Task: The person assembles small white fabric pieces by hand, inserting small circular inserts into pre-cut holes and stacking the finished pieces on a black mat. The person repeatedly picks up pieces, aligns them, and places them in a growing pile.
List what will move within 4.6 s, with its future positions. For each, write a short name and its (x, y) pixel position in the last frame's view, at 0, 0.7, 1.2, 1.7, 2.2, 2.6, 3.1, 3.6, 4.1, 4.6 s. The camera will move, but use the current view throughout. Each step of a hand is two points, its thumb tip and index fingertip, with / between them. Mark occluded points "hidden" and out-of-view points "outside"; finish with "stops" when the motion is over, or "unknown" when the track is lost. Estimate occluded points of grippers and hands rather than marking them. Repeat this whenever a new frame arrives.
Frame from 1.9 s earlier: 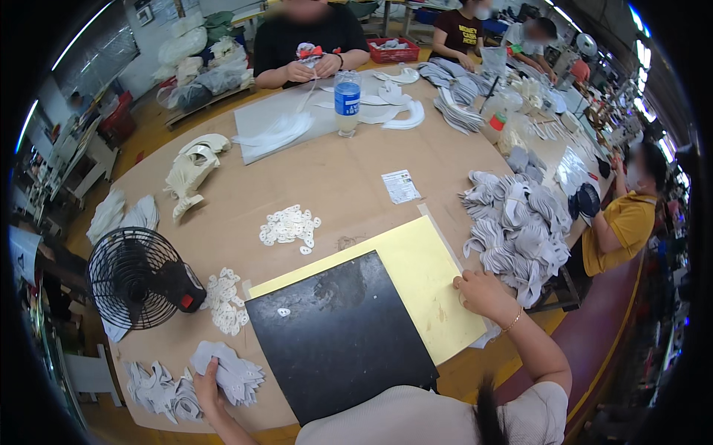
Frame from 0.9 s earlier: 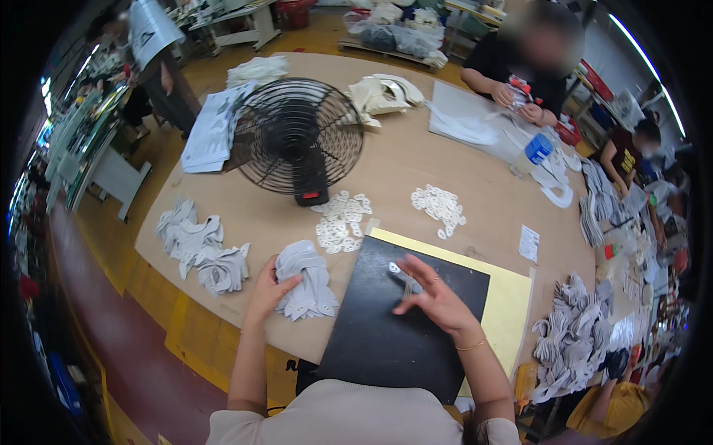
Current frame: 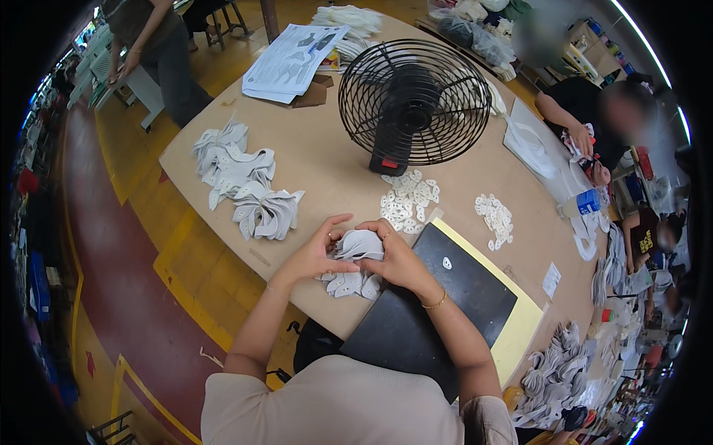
stack of pale grey fabric pieces: (356, 260) (362, 251) (369, 252) (383, 262) (355, 322) (346, 242) (264, 90) (250, 100) stops
thin tan rubber band: hidden hidden (409, 225) (426, 260) (360, 294) (390, 246) hidden hidden hidden hidden
left hand: (355, 271)/(352, 218) (372, 271)/(369, 231) (378, 273)/(377, 236) (382, 288)/(391, 243) (377, 317)/(394, 290) (353, 268)/(353, 223) (269, 86)/(265, 80) (243, 146)/(243, 137) (260, 170)/(257, 154) (262, 218)/(252, 197)
right hand: (359, 264)/(359, 227) (354, 231)/(380, 195) (400, 214)/(407, 175) (416, 283)/(415, 223) (369, 324)/(350, 274) (434, 245)/(430, 245) (375, 276)/(378, 275) stops

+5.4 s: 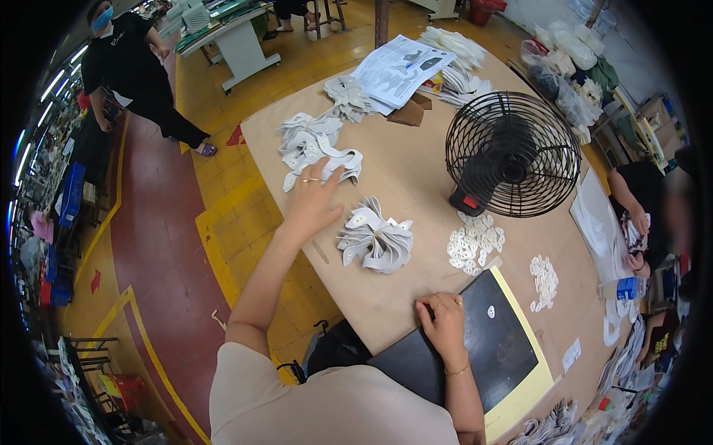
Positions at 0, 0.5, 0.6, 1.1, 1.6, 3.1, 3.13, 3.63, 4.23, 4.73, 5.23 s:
loose bunch of pale grey fabric pieces: (324, 164) (319, 166) (317, 165) (296, 160) (306, 165) (288, 166) (290, 165) (307, 176) (305, 137) stops
left hand: (336, 201)/(342, 170) (348, 173)/(346, 163) (346, 172)/(345, 164) (262, 140)/(267, 127) (275, 126)/(268, 114) (266, 154)/(269, 141) (267, 156)/(271, 141) (287, 164)/(296, 145) (295, 117)/(285, 103) (364, 240)/(382, 217) (366, 250)/(379, 223)
right hand: (420, 304)/(422, 303) (420, 305)/(422, 304) (419, 304)/(422, 303) (419, 304)/(422, 304) (420, 304)/(421, 303) (417, 308)/(421, 308) (417, 308)/(421, 307) (418, 305)/(420, 303) (417, 304)/(419, 303) (419, 305)/(420, 303) outside

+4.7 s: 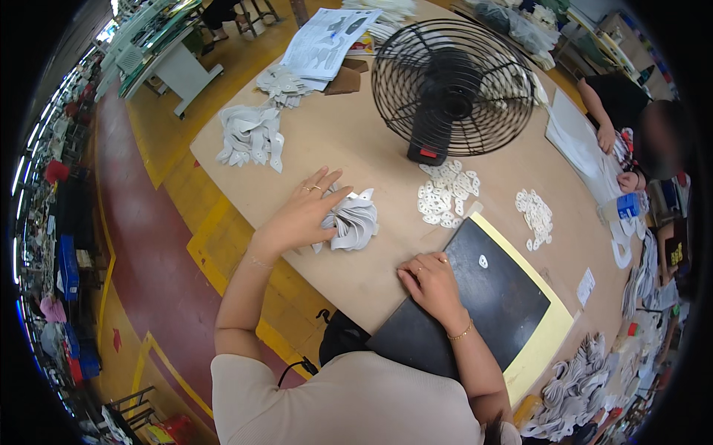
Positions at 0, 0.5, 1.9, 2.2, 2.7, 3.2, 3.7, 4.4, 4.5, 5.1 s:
fanned bundle of pale grey fabric pieces: (349, 219) (351, 222) (406, 381) (441, 379) (440, 341) (457, 351) (485, 338) (493, 315) (495, 314) (487, 310)
thin tan rubber band: hidden hidden (446, 420) (464, 360) (486, 364) (530, 345) (555, 332) stops
left hand: (331, 221)/(342, 193) (335, 231)/(342, 199) (399, 397)/(413, 385) (405, 381)/(443, 354) (436, 353)/(452, 345) (443, 373)/(469, 358) (485, 341)/(499, 336) (470, 343)/(492, 289) (470, 344)/(492, 287) (472, 324)/(478, 284)
right hand: (405, 273)/(406, 270) outside (459, 417)/(458, 414) (481, 327)/(481, 325) (523, 368)/(518, 365) (537, 326)/(532, 329) (543, 342)/(557, 338) (494, 329)/(501, 293) (495, 331)/(503, 292) (503, 310)/(531, 291)

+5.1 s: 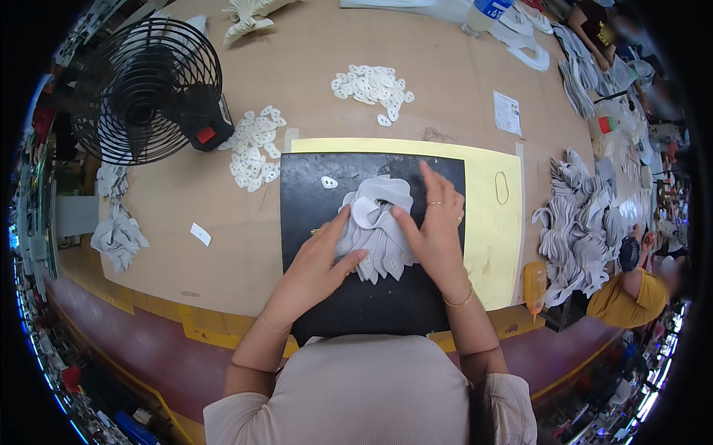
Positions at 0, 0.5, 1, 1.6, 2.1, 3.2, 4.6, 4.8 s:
U-shaped pale grey fabric piece: hidden (387, 209) (387, 204) (382, 212) (387, 213) (424, 216) (452, 170) (440, 195)
left hand: (367, 256)/(348, 207) (337, 243)/(331, 207) (352, 250)/(345, 244) (336, 235)/(337, 231) (344, 245)/(342, 221) (384, 254)/(384, 245) (430, 217)/(430, 194) (424, 258)/(425, 233)
right hand: (406, 211)/(422, 169) (398, 228)/(405, 220) (411, 198)/(411, 190) (399, 244)/(407, 189) (406, 242)/(411, 194) (416, 238)/(458, 166) (467, 210)/(483, 159) (456, 226)/(465, 190)

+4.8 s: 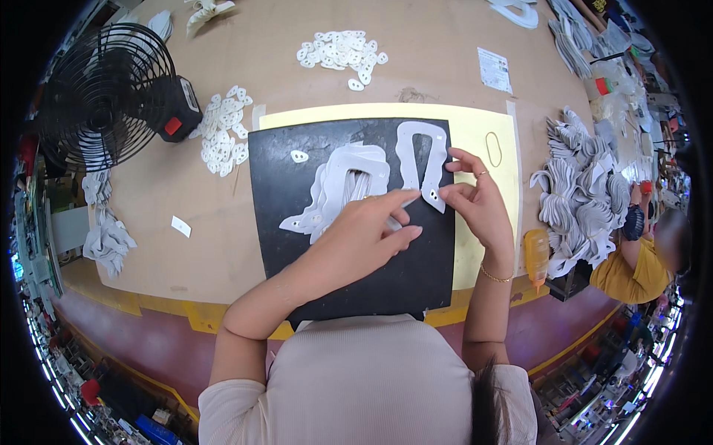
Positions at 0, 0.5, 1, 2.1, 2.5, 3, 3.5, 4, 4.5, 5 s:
U-shaped pale grey fabric piece: hidden (352, 191) (355, 194) (350, 210) (354, 213) (359, 227) (358, 225) (360, 217) (363, 223) (363, 224)
left hand: (407, 230)/(407, 202) (312, 227)/(307, 221) (332, 237)/(324, 227) (318, 214)/(314, 213) (325, 237)/(331, 232) (347, 241)/(348, 241) (343, 245)/(343, 237) (348, 243)/(344, 228) (350, 236)/(346, 225) (350, 236)/(351, 225)
right hand: (443, 192)/(450, 152) (392, 239)/(394, 229) (378, 251)/(390, 232) (382, 251)/(379, 240) (384, 256)/(379, 239) (377, 252)/(373, 240) (374, 249)/(373, 240) (367, 245)/(375, 234) (371, 235)/(376, 232) (372, 237)/(377, 235)

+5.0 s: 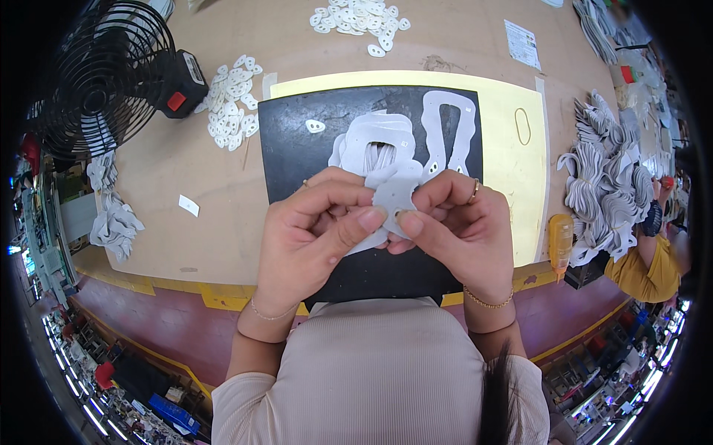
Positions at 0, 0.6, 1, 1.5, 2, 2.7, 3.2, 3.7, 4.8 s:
U-shaped pale grey fabric piece: (391, 201) (405, 188) (386, 173) (372, 168) (371, 173) (386, 199) (389, 202) (385, 204) (389, 216)
left hand: (376, 215)/(377, 203) (392, 203)/(392, 198) (374, 188)/(374, 186) (357, 187)/(351, 187) (358, 188)/(356, 188) (371, 223)/(373, 219) (376, 228)/(376, 220) (379, 223)/(375, 215) (381, 235)/(381, 228)
right hand: (402, 217)/(406, 215) (411, 199)/(418, 197) (394, 187)/(398, 183) (378, 191)/(382, 194) (379, 196)/(379, 195) (406, 218)/(406, 220) (403, 225)/(413, 228) stops

